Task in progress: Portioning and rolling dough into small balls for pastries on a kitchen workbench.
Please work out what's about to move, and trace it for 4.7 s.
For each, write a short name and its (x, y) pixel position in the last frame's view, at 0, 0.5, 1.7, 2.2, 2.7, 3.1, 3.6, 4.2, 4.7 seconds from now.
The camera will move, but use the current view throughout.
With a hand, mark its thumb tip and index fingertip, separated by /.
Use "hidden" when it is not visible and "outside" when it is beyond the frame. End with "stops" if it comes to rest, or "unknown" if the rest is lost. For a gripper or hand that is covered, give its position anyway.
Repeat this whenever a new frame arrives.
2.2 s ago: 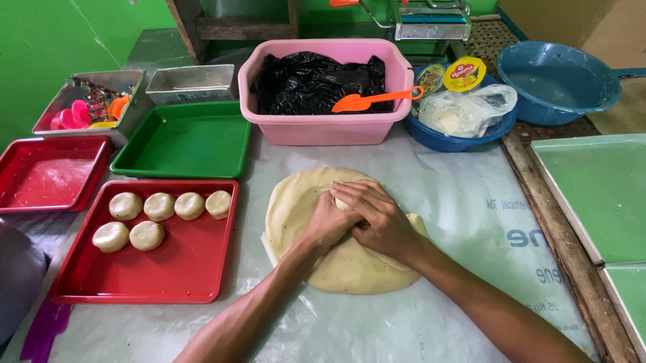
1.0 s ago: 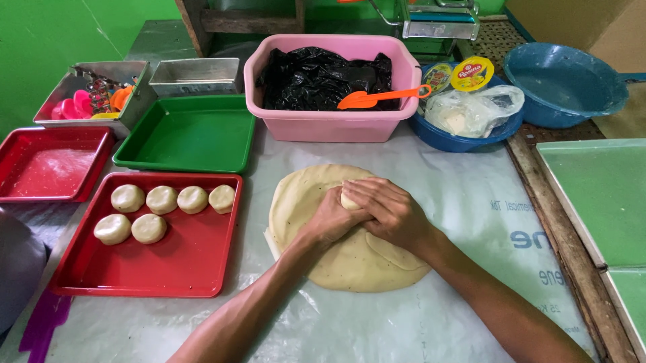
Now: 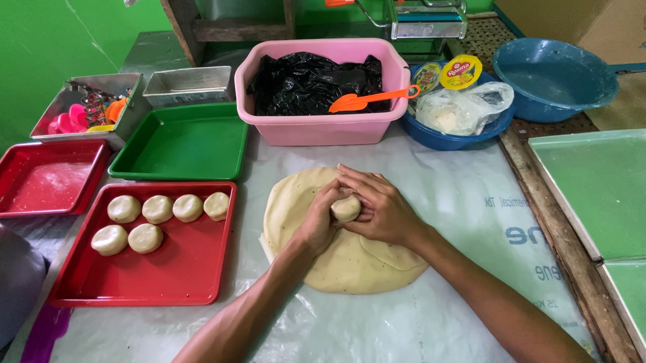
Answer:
smooth pale dough ball: (346, 208) (351, 196) (367, 202) (368, 204) (363, 201) (365, 202) (375, 172) (228, 224) (177, 239)
left hand: (350, 190)/(358, 186) (353, 184)/(352, 171) (374, 207)/(359, 176) (366, 195)/(356, 176) (373, 212)/(354, 176) (371, 202)/(343, 164) (294, 182)/(327, 184) (333, 206)/(337, 190) (348, 204)/(349, 197)
right hand: (337, 221)/(337, 178) (340, 210)/(347, 183) (348, 207)/(353, 195) (344, 212)/(348, 197) (343, 209)/(345, 194) (356, 214)/(341, 195) (374, 172)/(352, 158) (202, 265)/(168, 230) (155, 262)/(149, 240)

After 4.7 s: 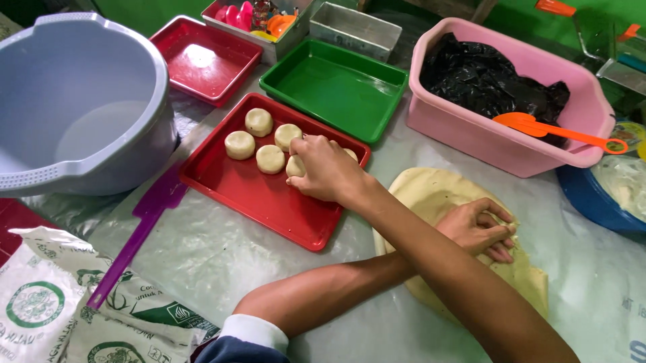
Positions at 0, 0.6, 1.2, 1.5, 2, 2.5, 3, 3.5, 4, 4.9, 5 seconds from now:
left hand: (511, 230)/(505, 222) (517, 233)/(514, 229) (520, 237)/(517, 235) (521, 237)/(516, 234) (522, 238)/(518, 233) (522, 238)/(519, 235) (505, 226)/(507, 214) (530, 233)/(532, 222) (537, 235)/(534, 220) (549, 229)/(536, 214) (549, 230)/(537, 215)
right hand: (295, 181)/(297, 159) (317, 178)/(314, 155) (315, 206)/(296, 161) (306, 210)/(295, 167) (303, 206)/(310, 159) (308, 202)/(325, 158) (495, 178)/(493, 145) (511, 216)/(514, 207) (511, 223)/(518, 213) (532, 213)/(538, 223) (527, 213)/(528, 219)

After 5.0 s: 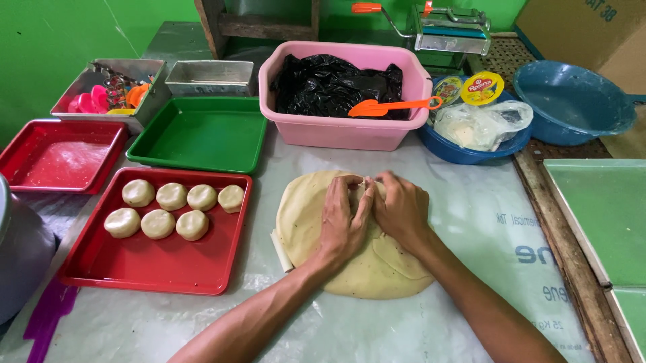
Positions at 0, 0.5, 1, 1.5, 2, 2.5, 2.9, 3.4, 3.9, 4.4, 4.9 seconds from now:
pale dough lump: hidden hidden hidden (390, 187) (399, 188) (406, 189) (411, 189) (435, 183) (393, 189) (365, 200) (342, 189)
left hand: (372, 191)/(363, 183) (371, 192)/(362, 181) (390, 200)/(369, 173) (396, 203)/(379, 178) (392, 201)/(383, 181) (392, 199)/(388, 185) (385, 195)/(389, 189) (392, 202)/(390, 193) (352, 187)/(362, 168) (385, 204)/(379, 177) (356, 180)/(360, 175)
right hand: (369, 182)/(379, 185) (367, 189)/(382, 196) (371, 180)/(385, 196) (385, 169)/(393, 199) (400, 165)/(399, 201) (411, 164)/(406, 201) (415, 161)/(404, 197) (448, 148)/(426, 176) (407, 160)/(392, 181) (391, 202)/(366, 197) (385, 182)/(372, 181)

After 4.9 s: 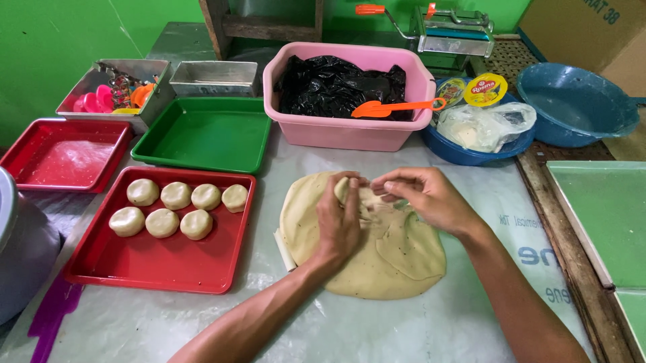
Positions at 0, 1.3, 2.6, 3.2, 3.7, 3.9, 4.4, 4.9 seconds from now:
pale dough lump: (344, 191) (358, 191) (358, 193) (358, 195) stops
left hand: (358, 181)/(363, 176) (383, 204)/(352, 162) (380, 191)/(379, 189) (366, 202)/(377, 190) (382, 193)/(368, 220) (383, 192)/(368, 219) (381, 187)/(367, 215) (337, 172)/(374, 178)
right hand: (387, 184)/(374, 182) (406, 216)/(422, 224) (377, 205)/(372, 201) (408, 190)/(405, 182) (401, 193)/(398, 190) (392, 190)/(388, 186) (387, 182)/(380, 183) (373, 199)/(369, 173)

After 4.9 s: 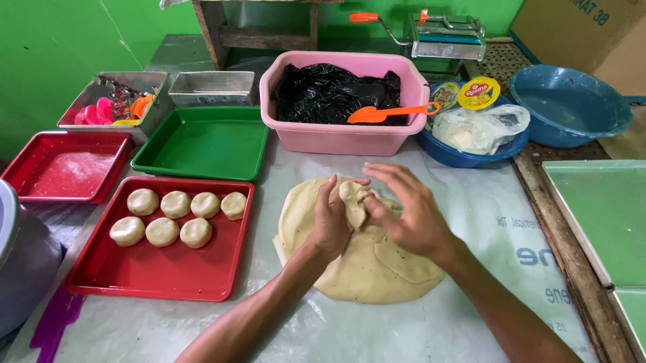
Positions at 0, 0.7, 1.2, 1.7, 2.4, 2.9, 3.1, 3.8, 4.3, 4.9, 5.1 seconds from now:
pale dough lump: (354, 203) (416, 209) (382, 223) (369, 205) (350, 204) (354, 206) (354, 205) (352, 203) (354, 211) (342, 199) (374, 209)
left hand: (331, 176)/(368, 182) (348, 180)/(408, 202) (353, 190)/(378, 182) (388, 197)/(391, 187) (373, 184)/(366, 217) (368, 206)/(364, 213) (362, 208)/(357, 213) (372, 201)/(360, 219) (357, 188)/(365, 216) (331, 167)/(377, 180) (324, 176)/(386, 183)
right hand: (366, 201)/(362, 176) (392, 180)/(402, 216) (384, 187)/(367, 211) (385, 195)/(374, 162) (386, 188)/(370, 189) (357, 207)/(355, 198) (354, 211)/(352, 201) (383, 176)/(382, 170) (395, 199)/(393, 205) (336, 219)/(337, 185) (353, 183)/(367, 207)

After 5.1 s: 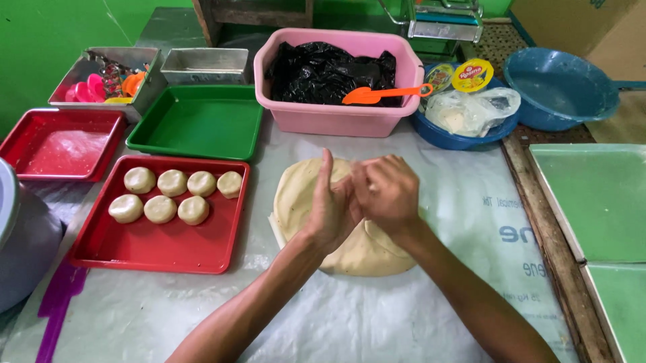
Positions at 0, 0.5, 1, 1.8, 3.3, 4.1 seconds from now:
pale dough lump: (371, 188) hidden hidden (398, 222) (369, 220) (352, 217)
left hand: (323, 155)/(383, 164) (328, 174)/(368, 187) (349, 206)/(337, 151) (406, 256)/(384, 172) (360, 187)/(352, 137) (329, 183)/(323, 144)
right hand: (351, 162)/(365, 186) (336, 206)/(343, 171) (351, 233)/(347, 160) (436, 179)/(398, 139) (380, 192)/(356, 169) (370, 230)/(352, 170)

